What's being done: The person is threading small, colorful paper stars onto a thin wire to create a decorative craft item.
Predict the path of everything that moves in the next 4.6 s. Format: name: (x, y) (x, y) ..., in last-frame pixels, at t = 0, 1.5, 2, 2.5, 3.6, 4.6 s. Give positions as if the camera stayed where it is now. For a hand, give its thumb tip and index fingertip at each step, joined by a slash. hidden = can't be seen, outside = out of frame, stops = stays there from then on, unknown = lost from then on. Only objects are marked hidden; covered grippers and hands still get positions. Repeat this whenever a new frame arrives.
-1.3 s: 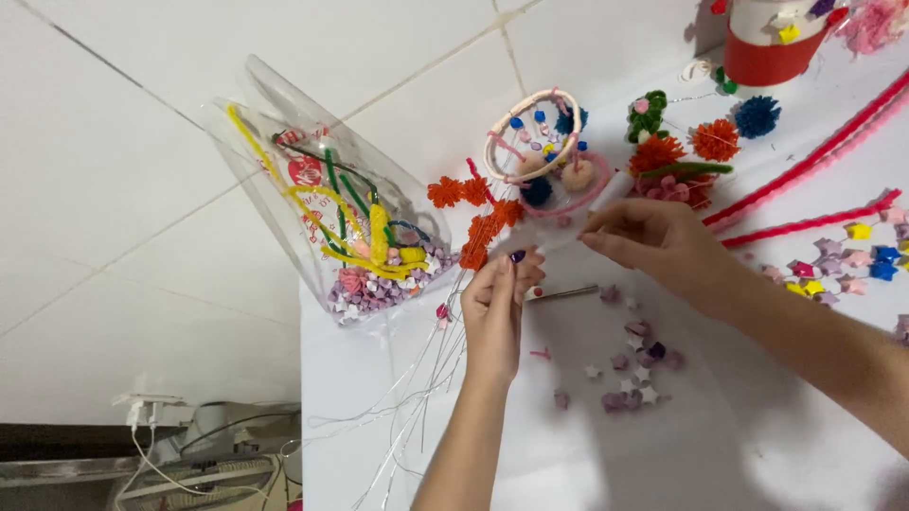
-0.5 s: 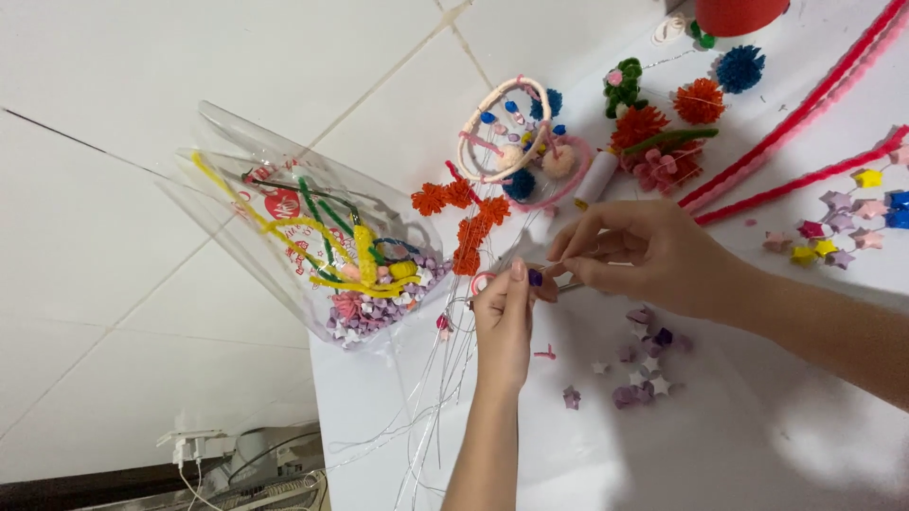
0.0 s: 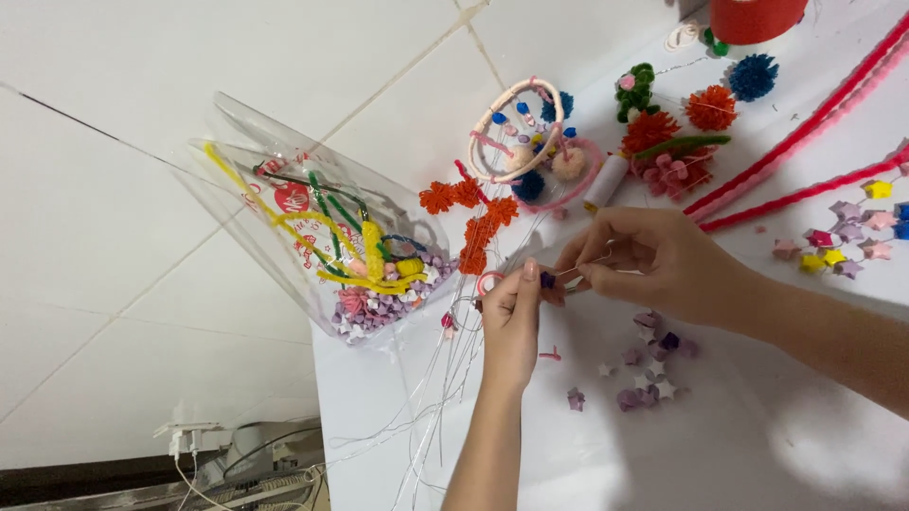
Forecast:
dark purple paper star: (547, 280) (545, 282) (548, 283) (541, 276) (529, 266) (538, 278)
thin silver wire: (577, 268) (570, 274) (573, 276) (563, 273) (552, 262) (557, 260)
left hand: (529, 259)/(564, 290) (530, 263)/(566, 288) (532, 263)/(565, 292) (523, 261)/(558, 288) (544, 268)/(532, 256) (548, 286)/(547, 267)
right hand: (585, 277)/(582, 272) (578, 286)/(575, 282) (579, 286)/(576, 281) (572, 285)/(565, 275) (564, 270)/(558, 261) (565, 255)/(556, 259)

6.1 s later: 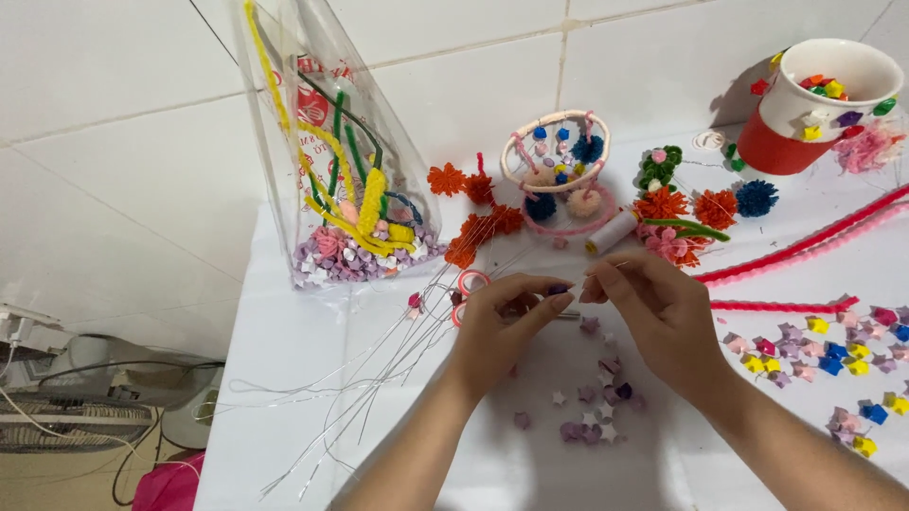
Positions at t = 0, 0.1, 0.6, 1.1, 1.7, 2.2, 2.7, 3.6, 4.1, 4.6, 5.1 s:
thin silver wire: (587, 275) (587, 275) (587, 280) (587, 277) (592, 277) (594, 276) (595, 277) (583, 286) (567, 289) (568, 284) (570, 281)
left hand: (567, 298)/(569, 282) (570, 298)/(570, 282) (568, 297)/(578, 283) (563, 296)/(582, 288) (558, 294)/(577, 301) (555, 296)/(574, 300) (558, 293)/(576, 299) (543, 277)/(575, 301) (530, 270)/(570, 306) (526, 264)/(568, 298) (537, 271)/(560, 280)
right hand: (608, 271)/(585, 268) (607, 271)/(584, 266) (603, 277)/(583, 274) (600, 269)/(578, 279) (608, 271)/(588, 279) (610, 278)/(586, 282) (608, 278)/(585, 281) (597, 288)/(581, 291) (580, 292)/(573, 282) stops

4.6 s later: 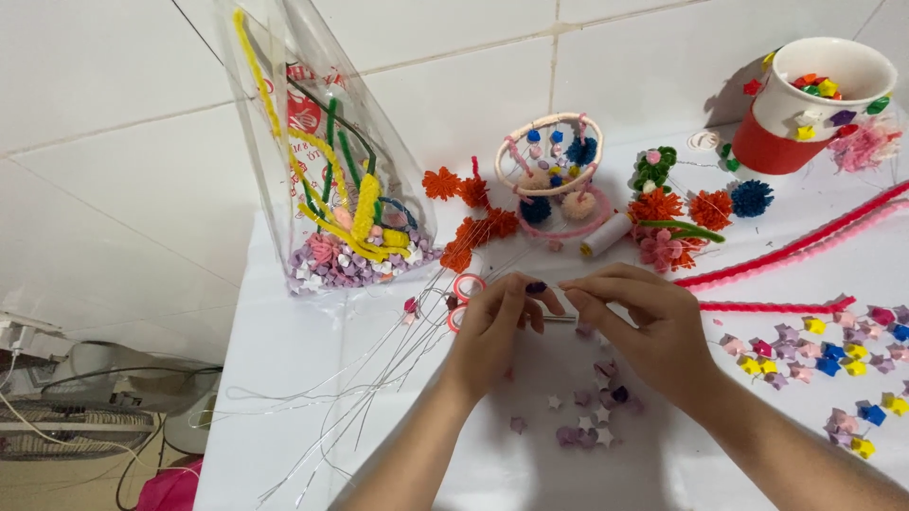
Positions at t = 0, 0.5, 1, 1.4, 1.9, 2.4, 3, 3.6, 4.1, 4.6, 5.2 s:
left hand: (518, 269)/(560, 302) (530, 276)/(553, 284) (541, 280)/(546, 265) (535, 279)/(542, 265) (542, 281)/(544, 271) (539, 282)/(541, 273) (536, 282)/(540, 275) (536, 281)/(543, 278) (540, 281)/(545, 278) (548, 285)/(549, 279) (560, 288)/(556, 283)

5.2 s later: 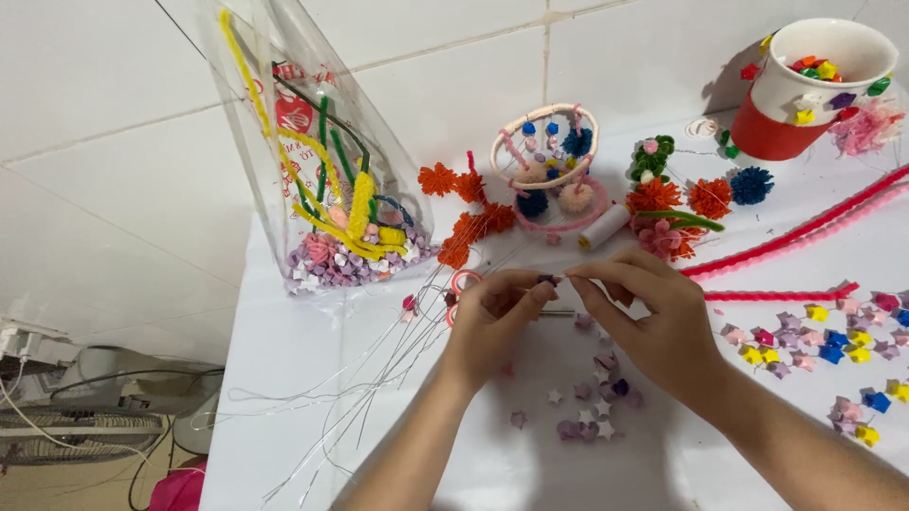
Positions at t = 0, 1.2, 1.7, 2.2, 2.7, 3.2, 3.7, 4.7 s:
left hand: (555, 283)/(552, 277) (541, 277)/(548, 275) (539, 272)/(555, 283) (546, 279)/(550, 278) (548, 280)/(549, 275) (541, 282)/(556, 285) (554, 293)/(553, 281) (546, 287)/(538, 266)
right hand: (580, 282)/(572, 271) (579, 283)/(572, 276) (574, 285)/(569, 279) (575, 281)/(567, 280) (571, 281)/(566, 278) (565, 288)/(558, 283) (576, 279)/(569, 272) (558, 284)/(550, 277)

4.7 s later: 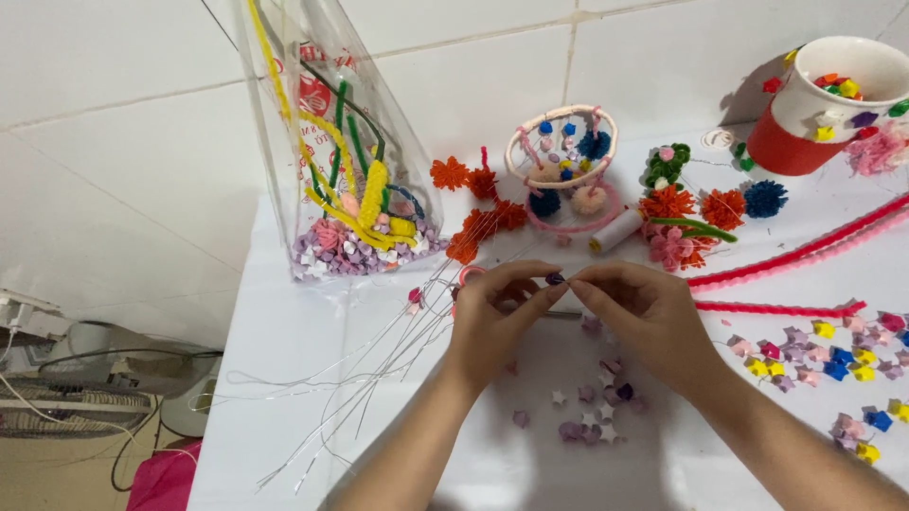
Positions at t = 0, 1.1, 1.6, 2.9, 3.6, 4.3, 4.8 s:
dark purple paper star: (554, 278) (551, 260) (546, 260) (544, 270) stops
thin silver wire: (570, 280) (581, 252) (570, 262) (565, 269) stops
left hand: (563, 287)/(556, 265) (554, 269)/(554, 254) (545, 273)/(556, 249) (543, 283)/(552, 257) stops
right hand: (576, 284)/(567, 277) (597, 263)/(591, 246) (593, 262)/(580, 254) (585, 267)/(576, 262) stops

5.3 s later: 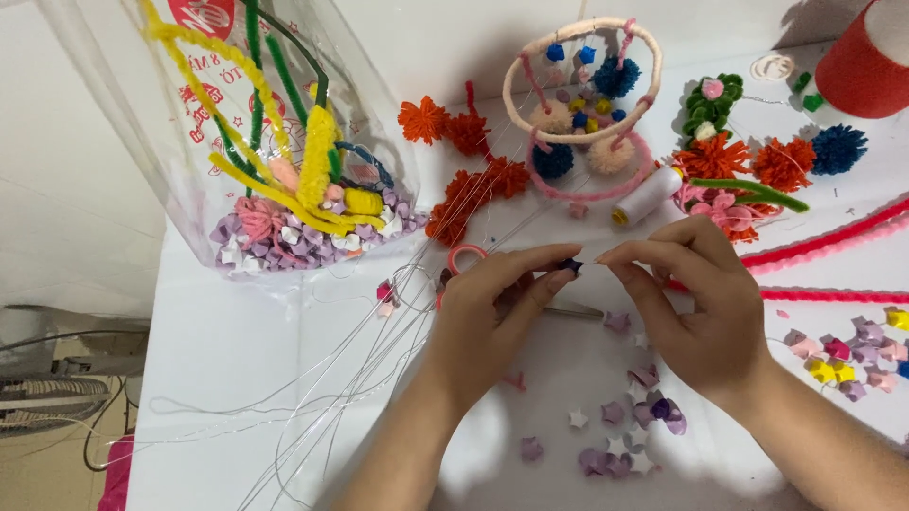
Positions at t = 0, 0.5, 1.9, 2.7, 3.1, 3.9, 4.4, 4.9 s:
right hand: (622, 263)/(611, 251) (621, 262)/(610, 253) (616, 265)/(605, 253) (614, 272)/(601, 259) (623, 267)/(606, 268) stops

